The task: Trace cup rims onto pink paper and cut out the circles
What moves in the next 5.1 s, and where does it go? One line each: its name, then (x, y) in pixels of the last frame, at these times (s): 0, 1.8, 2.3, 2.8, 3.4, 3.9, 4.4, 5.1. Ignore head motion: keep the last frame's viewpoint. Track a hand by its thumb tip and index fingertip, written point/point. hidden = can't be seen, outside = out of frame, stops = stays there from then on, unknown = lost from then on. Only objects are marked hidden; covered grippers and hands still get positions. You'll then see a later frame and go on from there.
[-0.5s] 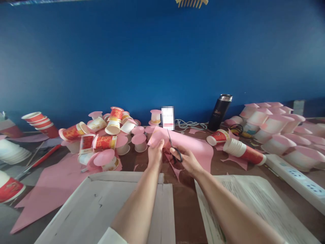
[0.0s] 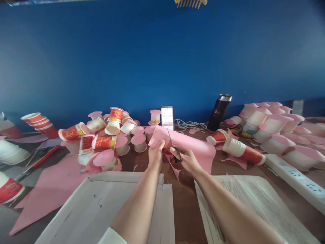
black-handled scissors: (173, 149) (170, 154) (170, 155) (171, 156) (171, 157) (170, 160) stops
pink paper sheet: (188, 144) hidden (180, 144) (181, 144) (181, 145) (179, 146) (176, 145) (175, 145)
pink paper circle: hidden hidden (155, 150) (155, 150) (155, 152) (153, 156) stops
right hand: (172, 148)/(170, 155) (166, 159)/(165, 156) (167, 159)/(166, 159) (168, 159)/(167, 160) (168, 160)/(168, 164) (167, 165)/(164, 163) (168, 166)/(170, 169) (168, 166)/(170, 168)

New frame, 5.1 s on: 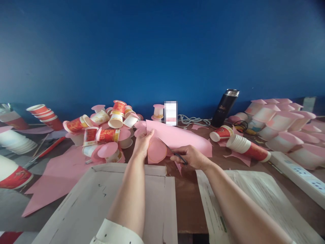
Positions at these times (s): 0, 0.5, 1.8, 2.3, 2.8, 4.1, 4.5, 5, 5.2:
black-handled scissors: (176, 155) (181, 140) (176, 145) (171, 151) (174, 152) stops
pink paper sheet: (179, 139) (186, 125) (185, 135) (176, 136) (175, 138) (174, 137) (174, 137) (176, 139) (176, 139)
pink paper circle: (157, 151) (169, 127) (163, 135) (157, 146) (157, 149) stops
left hand: (154, 130)/(153, 130) (172, 133)/(173, 128) (156, 126)/(157, 126) (155, 129)/(155, 131) (156, 131)/(156, 130) (159, 132)/(159, 130) stops
right hand: (171, 159)/(173, 161) (176, 143)/(175, 138) (173, 149)/(173, 146) (170, 157)/(170, 156) (172, 155)/(174, 160) (174, 154)/(176, 161) (174, 154)/(178, 162) (174, 156)/(173, 161) (174, 157)/(173, 160)

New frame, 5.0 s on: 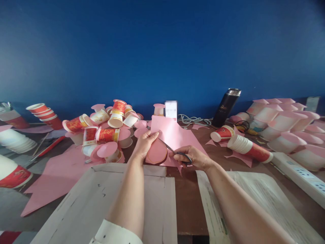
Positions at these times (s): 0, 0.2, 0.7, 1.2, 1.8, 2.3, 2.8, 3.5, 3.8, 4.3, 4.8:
black-handled scissors: (176, 153) (176, 153) (177, 146) (179, 142) stops
pink paper sheet: (176, 139) (176, 139) (176, 133) (188, 128) stops
pink paper circle: (157, 152) (157, 152) (160, 138) (163, 131) (163, 132) (162, 131) (162, 130) (162, 130) (161, 130) (161, 130) (161, 132)
left hand: (160, 133)/(160, 130) (160, 133)/(161, 131) (147, 125)/(156, 123) (171, 133)/(172, 134) (172, 134)/(170, 132) (171, 134)/(169, 131) (171, 134)/(170, 132) (169, 133)/(169, 133) (168, 133)/(169, 135) (168, 132)/(168, 136) (167, 131)/(166, 134)
right hand: (175, 156)/(173, 161) (174, 157)/(173, 160) (176, 147)/(171, 150) (176, 143)/(171, 141) (176, 144)/(173, 142) (177, 143)/(173, 142) (177, 144)/(174, 143) (177, 144)/(174, 143) (177, 144)/(174, 143) (177, 144)/(174, 142) (175, 145)/(173, 144)

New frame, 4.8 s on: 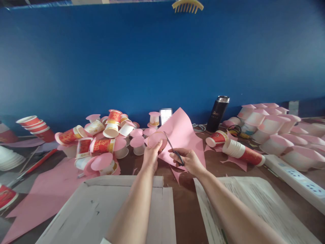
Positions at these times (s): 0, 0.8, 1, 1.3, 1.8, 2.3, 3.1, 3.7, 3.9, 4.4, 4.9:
pink paper sheet: (183, 138) (183, 139) (183, 139) (183, 139) (183, 139) (183, 143) stops

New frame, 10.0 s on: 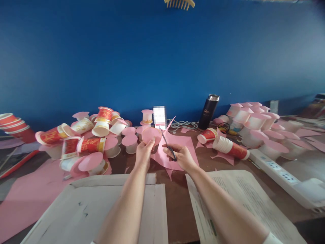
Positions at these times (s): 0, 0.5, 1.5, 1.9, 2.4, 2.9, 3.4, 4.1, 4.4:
right hand: (164, 149)/(163, 147) (164, 150)/(162, 147) (164, 150)/(162, 148) (166, 146)/(164, 146) (167, 147)/(166, 141) (165, 149)/(163, 143) (165, 149)/(163, 144) stops

